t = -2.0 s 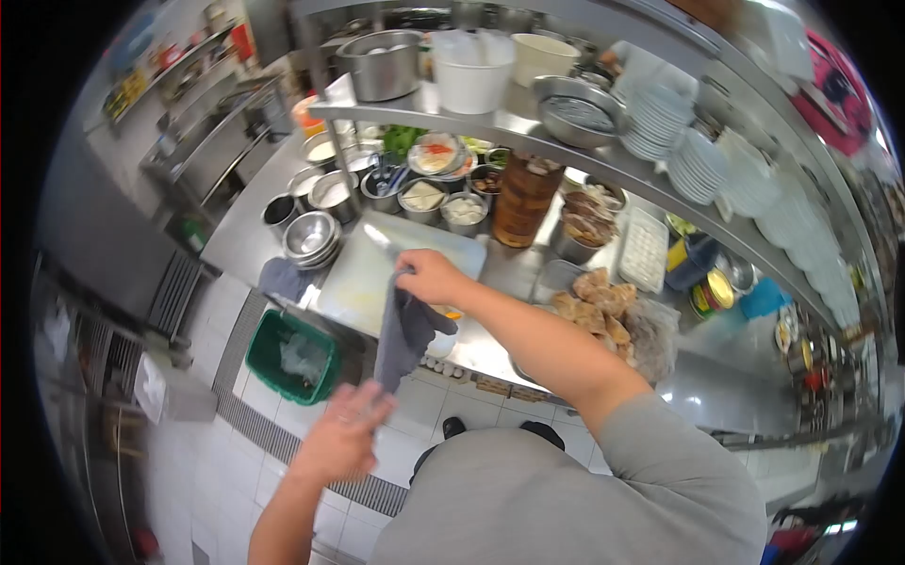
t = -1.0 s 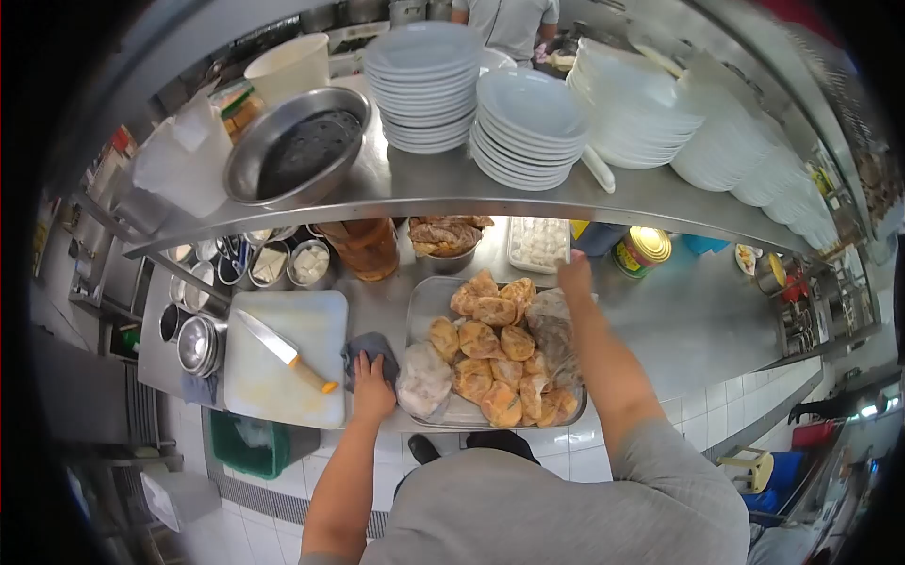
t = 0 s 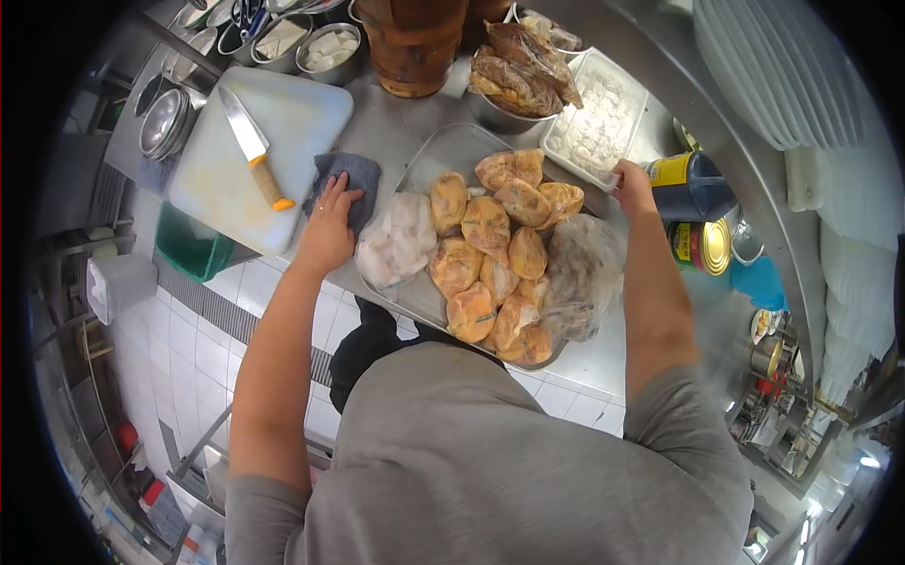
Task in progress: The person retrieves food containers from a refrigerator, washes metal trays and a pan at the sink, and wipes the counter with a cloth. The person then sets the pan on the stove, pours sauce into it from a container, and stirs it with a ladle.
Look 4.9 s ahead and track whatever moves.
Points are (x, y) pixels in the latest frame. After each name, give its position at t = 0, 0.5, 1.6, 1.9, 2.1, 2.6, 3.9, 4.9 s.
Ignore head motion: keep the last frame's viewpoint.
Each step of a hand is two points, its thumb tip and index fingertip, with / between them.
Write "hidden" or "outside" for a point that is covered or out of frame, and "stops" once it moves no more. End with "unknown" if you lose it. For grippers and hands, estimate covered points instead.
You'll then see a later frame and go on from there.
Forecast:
clear rectangular container of dumplings: (594, 119) (630, 181) (156, 204) (147, 206) (141, 206) (143, 205) (95, 336) (61, 305)
left hand: (340, 222)/(357, 188) (340, 228)/(347, 188) (195, 217)/(172, 181) (205, 251)/(186, 189) (206, 258)/(182, 194) (200, 258)/(179, 200) (95, 322)/(105, 313) (134, 392)/(141, 390)
right hand: (615, 162)/(616, 164) (656, 242)/(659, 226) (252, 200)/(265, 192) (240, 204)/(250, 188) (236, 203)/(242, 186) (214, 260)/(195, 220) (111, 327)/(109, 306) (72, 293)/(76, 288)

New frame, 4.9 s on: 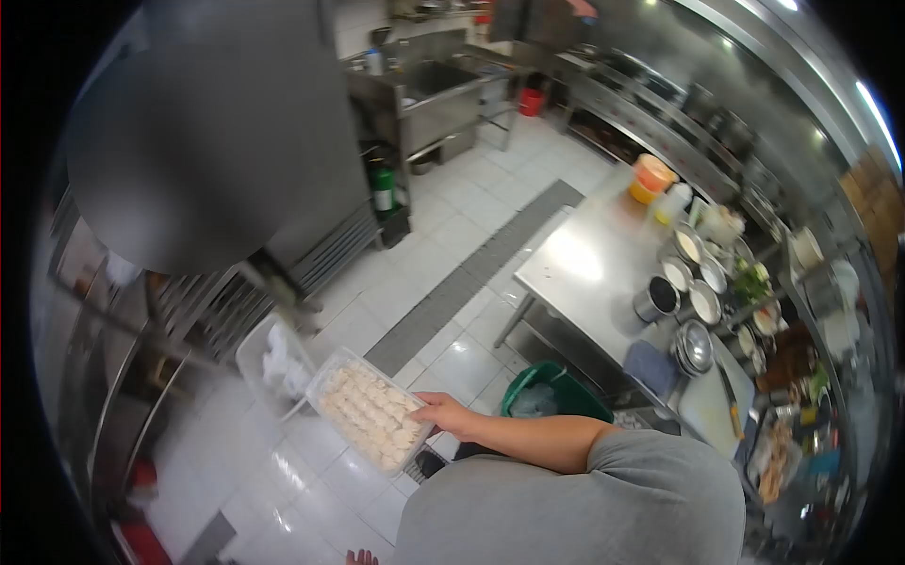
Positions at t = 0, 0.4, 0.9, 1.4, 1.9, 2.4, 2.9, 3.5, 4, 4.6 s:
clear rectangular container of dumplings: (369, 410) (440, 284) (458, 189) (489, 143) (451, 98) (344, 54) (259, 0) (211, 20) hidden hidden
steel refrigerator door: (233, 127) (233, 127) (233, 127) (247, 81) (211, 94) (136, 220) (121, 259) (135, 229) (270, 143) hidden
left hand: (345, 545)/(351, 543) (274, 333)/(272, 331) (271, 165)/(270, 160) (335, 20)/(323, 15) (318, 44)/(312, 46) (226, 244)/(208, 246) (201, 290)/(192, 293) (198, 238)/(193, 250) (306, 64)/(291, 73) (372, 24)/(367, 18)
right hand: (415, 411)/(403, 400) (471, 315)/(467, 305) (484, 217)/(482, 215) (507, 172)/(507, 172) (486, 110)/(477, 112) (387, 50)/(364, 62) outside (226, 31)/(223, 30) (476, 139)/(477, 143) (490, 111)/(489, 115)

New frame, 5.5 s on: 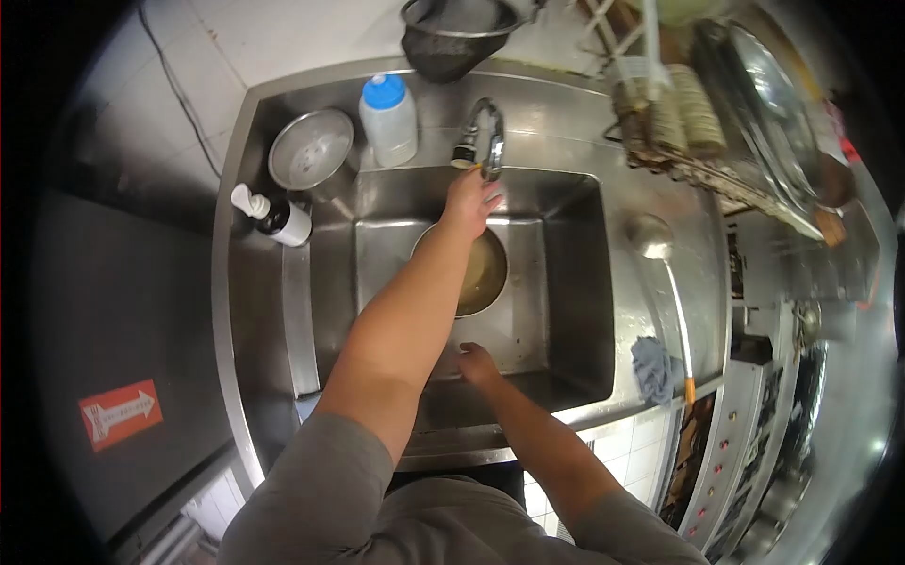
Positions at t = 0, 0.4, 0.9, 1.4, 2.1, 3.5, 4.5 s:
steel frying pan with black handle: (470, 268) (459, 268) (450, 254) (443, 275) (424, 290) (437, 291) (505, 257)
light blue sponge: (307, 407) (307, 407) (319, 403) (465, 312) (435, 290) (383, 333) (332, 459)
yellow faucet lever: (474, 167) (491, 153) stops
left hand: (483, 163)/(485, 159) (408, 301)/(403, 284) (335, 416)/(310, 399) (455, 321)/(455, 288) (433, 306)/(435, 296) (379, 345)/(373, 322) (508, 324)/(524, 286)
right hand: (450, 352)/(460, 342) (421, 336)/(421, 345) (445, 270)/(446, 274) (475, 398)/(482, 393) (475, 358)/(485, 358) (483, 368)/(498, 368) (512, 399)/(523, 399)

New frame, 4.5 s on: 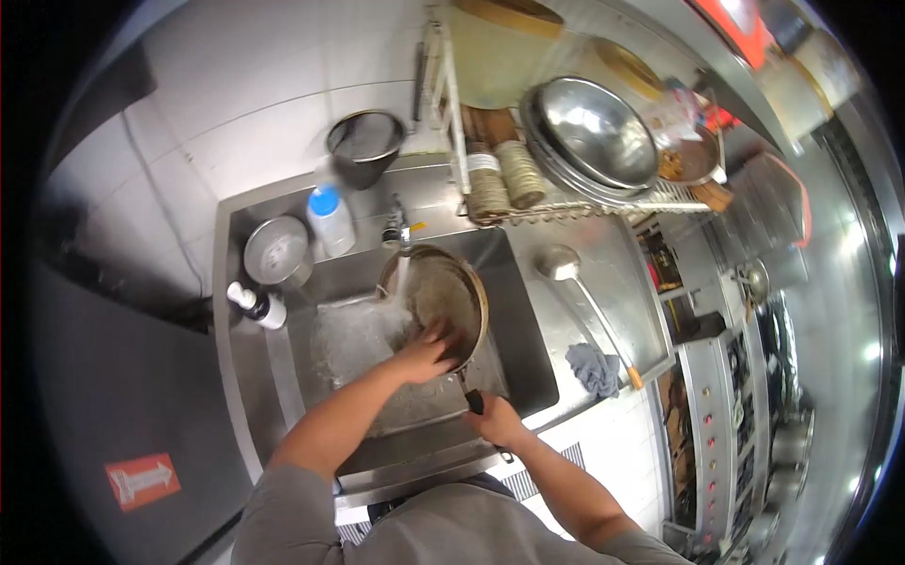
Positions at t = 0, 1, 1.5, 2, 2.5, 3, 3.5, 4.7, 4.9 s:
steel frying pan with black handle: (434, 308) (638, 534) outside (676, 554) (733, 510) (756, 473) stops
long steel ladle with wooden handle: (594, 311) (594, 311) (610, 359) (687, 407) (729, 434) (739, 398) hidden hidden hidden
left hand: (452, 360)/(458, 328) (608, 376)/(612, 343) (620, 347)/(606, 348) (654, 373)/(653, 363) (710, 452)/(711, 443) (725, 410)/(726, 401) (723, 428)/(728, 424) outside outside
right hand: (464, 413)/(474, 412) (597, 555)/(596, 560) outside (653, 560)/(650, 562) (716, 521)/(714, 523) (746, 485)/(742, 487) (716, 521)/(710, 527) outside outside

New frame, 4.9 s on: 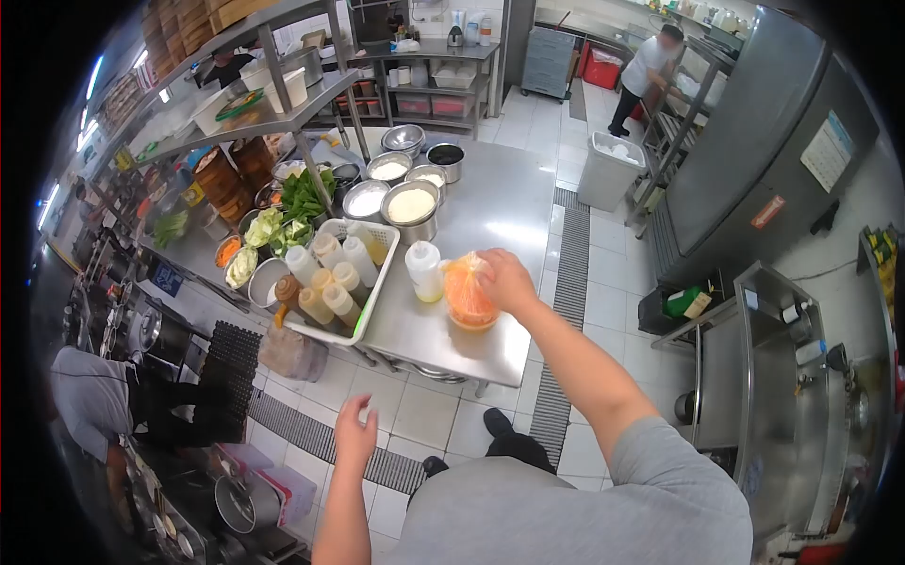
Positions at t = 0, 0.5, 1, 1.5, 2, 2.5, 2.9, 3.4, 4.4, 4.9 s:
plastic bag of orange food: (471, 287) (471, 289) (498, 264) (522, 273) (517, 263) stops
round plastic tub of yellow sauce: (472, 321) (456, 328) (486, 314) (476, 304) (460, 336) (474, 342) (470, 343) (463, 340) (464, 332) (464, 326)
clear round plastic lid: hidden hidden hidden (478, 292) (463, 323) (476, 327) (473, 325) (467, 327) (476, 351) (418, 496)
left hand: (373, 409)/(367, 394) (450, 301)/(437, 304) (476, 273)/(467, 273) (476, 298)/(454, 283) (434, 321)/(428, 323) (459, 303)/(447, 308) (458, 331)/(434, 329) (449, 353)/(438, 350) (458, 373)/(450, 373) (426, 516)/(422, 519)
right hand: (482, 270)/(481, 252) (483, 270)/(482, 263) (505, 245)/(503, 234) (528, 253)/(526, 243) (485, 324)/(478, 300) (497, 354)/(474, 300) (491, 354)/(484, 298) (491, 321)/(486, 303) (499, 321)/(499, 320) (485, 316)/(488, 318)

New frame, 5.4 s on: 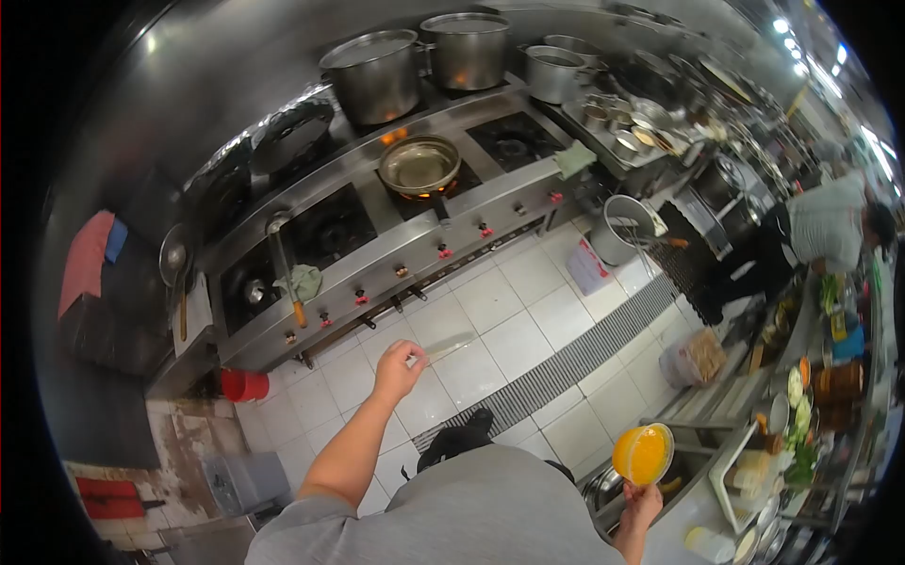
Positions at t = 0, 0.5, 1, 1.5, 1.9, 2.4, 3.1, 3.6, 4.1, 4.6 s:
round plastic tub of yellow sauce: (643, 455) (609, 339) (592, 289) (647, 344) (697, 381) (725, 396) (728, 388) (721, 391) (701, 288) (519, 156)
clear round plastic lid: (447, 346) (386, 268) (419, 219) (619, 216) (724, 283) (790, 316) (805, 352) hidden hidden hidden
left hand: (427, 358)/(419, 353) (382, 295)/(378, 293) (410, 245)/(406, 241) (584, 227)/(585, 221) (698, 281)/(701, 276) (787, 307)/(789, 304) (786, 339)/(791, 342) (682, 281)/(682, 278) (531, 282)/(527, 281) (438, 271)/(447, 269)
right hand: (650, 477)/(644, 481) (631, 352)/(627, 358) (614, 307)/(610, 312) (654, 369)/(649, 373) (693, 405)/(691, 406) (722, 406)/(717, 405) (727, 398)/(723, 393) (719, 412)/(718, 413) (715, 299)/(717, 306) (540, 141)/(547, 147)

